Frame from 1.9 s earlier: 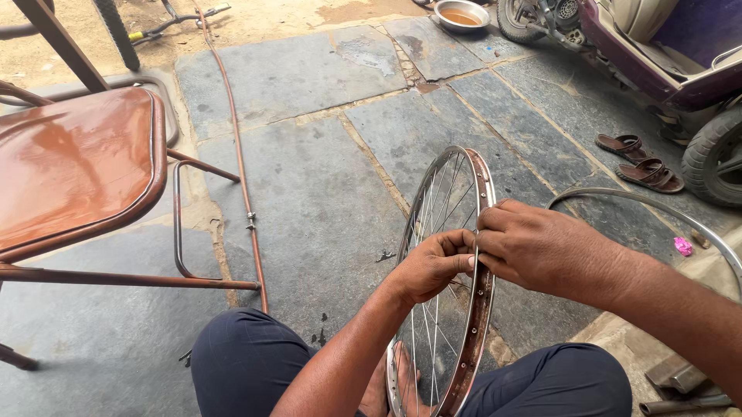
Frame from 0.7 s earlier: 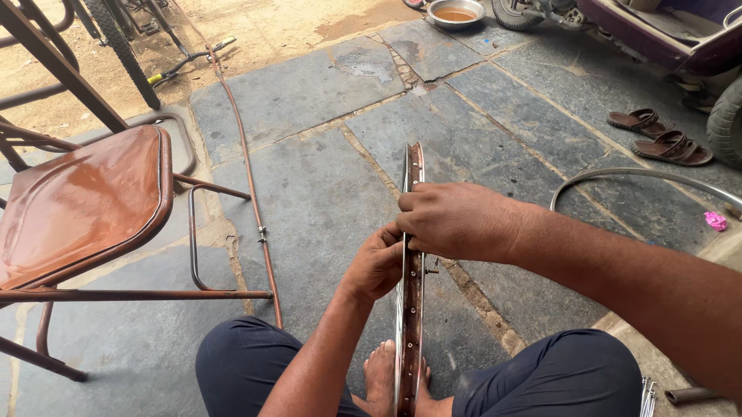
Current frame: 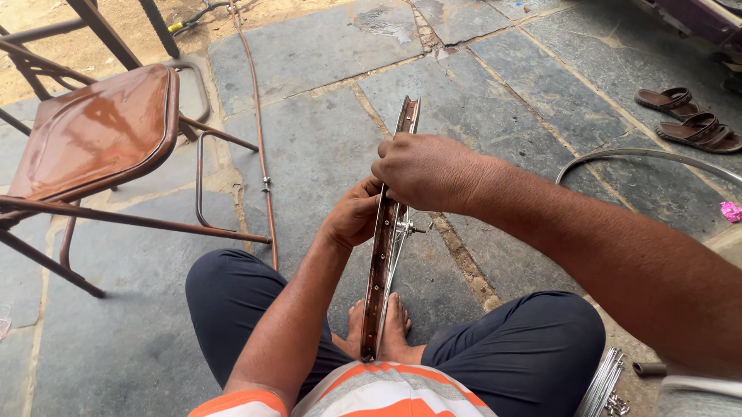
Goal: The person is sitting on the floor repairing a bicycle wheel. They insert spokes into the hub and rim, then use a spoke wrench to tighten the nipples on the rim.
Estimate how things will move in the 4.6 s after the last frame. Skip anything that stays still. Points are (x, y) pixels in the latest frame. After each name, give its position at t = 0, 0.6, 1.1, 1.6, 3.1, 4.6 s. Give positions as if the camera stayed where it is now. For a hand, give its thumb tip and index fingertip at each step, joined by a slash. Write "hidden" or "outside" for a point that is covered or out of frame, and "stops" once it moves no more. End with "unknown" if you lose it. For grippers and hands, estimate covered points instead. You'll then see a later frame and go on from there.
spoked bicycle wheel: (392, 229) (391, 220) (403, 185) (411, 194) (428, 215) (391, 190)
round metal spoke wrench: hidden outside outside outside outside (371, 177)
left hand: (387, 191)/(398, 184) (385, 192)/(394, 189) (387, 192)/(391, 188) (382, 190)/(385, 185) (383, 179)/(385, 172) (353, 163)/(351, 149)
right hand: (395, 193)/(395, 180) (394, 196)/(391, 181) (404, 191)/(403, 178) (401, 181)/(400, 171) outside (374, 185)/(373, 174)

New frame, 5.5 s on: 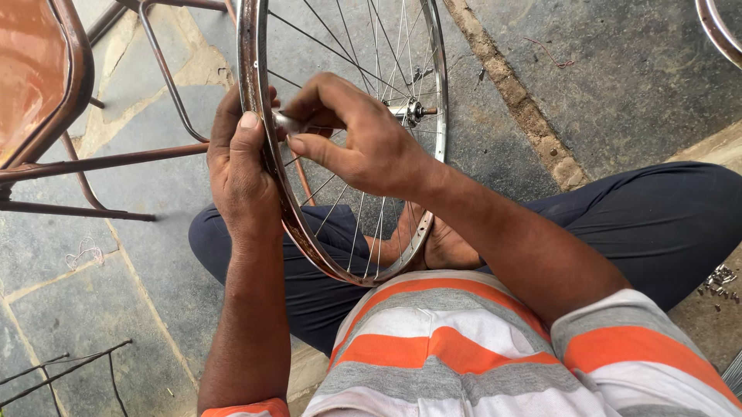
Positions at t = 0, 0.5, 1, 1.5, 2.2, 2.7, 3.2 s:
round metal spoke wrench: (286, 123) (278, 120) (274, 121) (277, 119) (289, 127) (293, 125) (321, 77)
left hand: (249, 116)/(249, 84) (245, 117)/(243, 83) (247, 120)/(246, 81) (243, 119)/(244, 84) (251, 116)/(252, 79) (256, 115)/(256, 81) (267, 128)/(277, 87)
right hand: (288, 147)/(296, 119) (286, 145)/(294, 116) (290, 145)/(303, 110) (282, 138)/(296, 106) (273, 136)/(276, 102) (273, 129)/(278, 96) (342, 70)/(340, 61)

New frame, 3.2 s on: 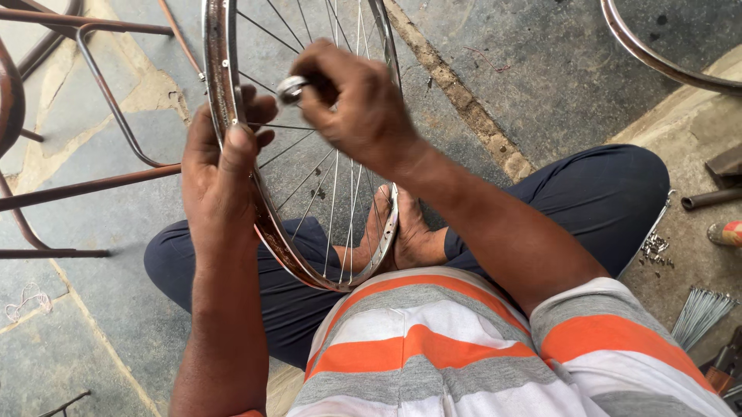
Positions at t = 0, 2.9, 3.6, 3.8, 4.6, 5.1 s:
spoked bicycle wheel: (311, 116) (388, 90) (394, 76) (438, 90) (524, 36) (506, 49)
round metal spoke wrench: (291, 89) (722, 294) stops
left hand: (242, 138)/(249, 102) (280, 77)/(273, 71) (378, 48)/(391, 55) (423, 54)/(421, 57) (547, 32)/(529, 24) (535, 52)/(513, 34)
right hand: (310, 86)/(308, 77) (655, 232)/(671, 241) (662, 236)/(664, 241) (660, 238)/(667, 244) (654, 242)/(662, 249) (649, 239)/(652, 245)

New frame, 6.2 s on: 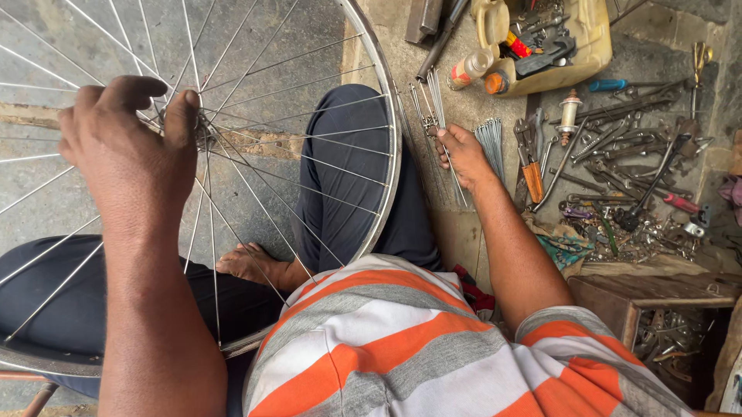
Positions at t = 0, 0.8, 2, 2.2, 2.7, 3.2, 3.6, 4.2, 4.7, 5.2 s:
small bunch of steel spokes: (442, 133) (368, 43) (291, 3) (247, 21) (107, 40) (117, 49) (124, 54) (161, 35) (119, 41) (125, 40)
single steel spoke: hidden hidden outside (296, 23) (297, 59) (234, 99) (211, 130) hidden hidden hidden
single steel spoke: hidden hidden hidden hidden hidden hidden hidden (236, 30) (277, 63) (273, 68)
left hand: (190, 100)/(157, 97) (319, 133)/(330, 134) (249, 97)/(246, 109) (227, 83)/(226, 100) (114, 66)/(135, 83) (114, 71)/(140, 85) (125, 72)/(143, 86) (161, 80)/(172, 94) (126, 64)/(137, 64) (129, 63)/(143, 68)
right hand: (439, 133)/(432, 135) (357, 46)/(349, 19) (275, 44)/(287, 33) (267, 39)/(275, 26) (250, 92)/(247, 84) (205, 131)/(203, 121) (199, 144)/(196, 132) (236, 23)/(234, 28) (250, 86)/(251, 76) (251, 89)/(251, 79)

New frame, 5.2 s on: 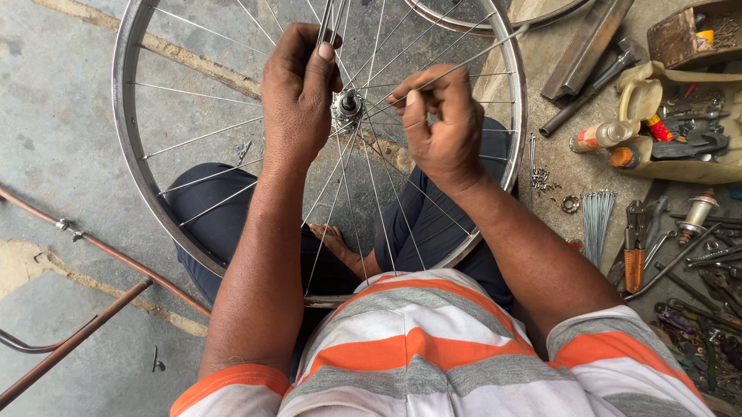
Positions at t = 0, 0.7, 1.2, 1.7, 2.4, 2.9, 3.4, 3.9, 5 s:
small bunch of steel spokes: (330, 23) (334, 22) (351, 21) (400, 37) (299, 19) (311, 19) (322, 22) (374, 29) (269, 42)
single steel spoke: (441, 75) (382, 107) (373, 105) hidden hidden hidden hidden hidden hidden
single steel spoke: hidden hidden hidden (427, 35) (506, 52) (407, 82) (379, 101) hidden hidden
single steel spoke: hidden hidden hidden hidden hidden hidden hidden (439, 34) (308, 67)
left hand: (327, 42)/(332, 48) (329, 45)/(331, 52) (340, 47)/(341, 56) (376, 76)/(373, 86) (301, 43)/(309, 51) (313, 44)/(317, 58) (323, 43)/(325, 58) (354, 65)/(357, 71) (269, 32)/(285, 45)
right hand: (414, 88)/(418, 79) (384, 109)/(386, 100) (378, 106)/(376, 98) (405, 73)/(403, 65) (451, 62)/(444, 61) (388, 92)/(390, 90) (381, 103)/(385, 93) (422, 38)/(411, 44) (303, 74)/(312, 76)

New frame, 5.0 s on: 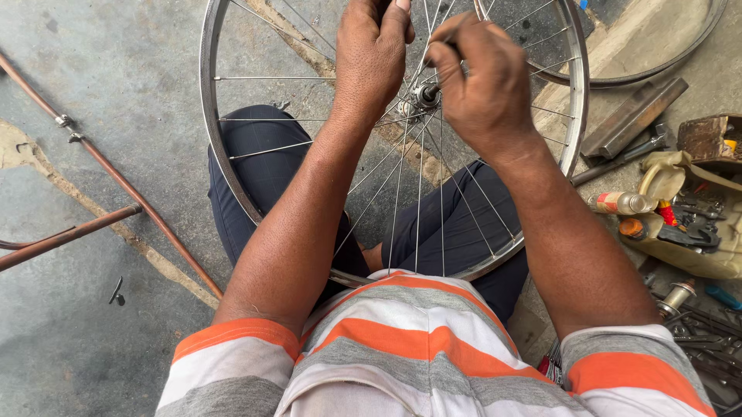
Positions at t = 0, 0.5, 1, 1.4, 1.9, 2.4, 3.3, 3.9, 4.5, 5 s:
single steel spoke: (438, 41) (415, 50) hidden hidden hidden hidden hidden hidden hidden hidden
single steel spoke: hidden hidden hidden outside (448, 21) (428, 54) hidden hidden hidden hidden
single steel spoke: hidden hidden hidden hidden hidden hidden (518, 5) (466, 18) (447, 41) hidden
left hand: outside/(406, 14) outside/(399, 23) outside/(409, 23) outside/(396, 3) outside/(390, 5) outside/(395, 5) outside outside/(394, 3) outside/(399, 1) (436, 17)/(441, 26)
right hand: (432, 44)/(436, 50) (406, 52)/(416, 47) (426, 57)/(433, 41) outside (437, 17)/(441, 18) (412, 65)/(421, 59) outside (465, 0)/outside (430, 48)/(440, 44) (464, 14)/(457, 11)

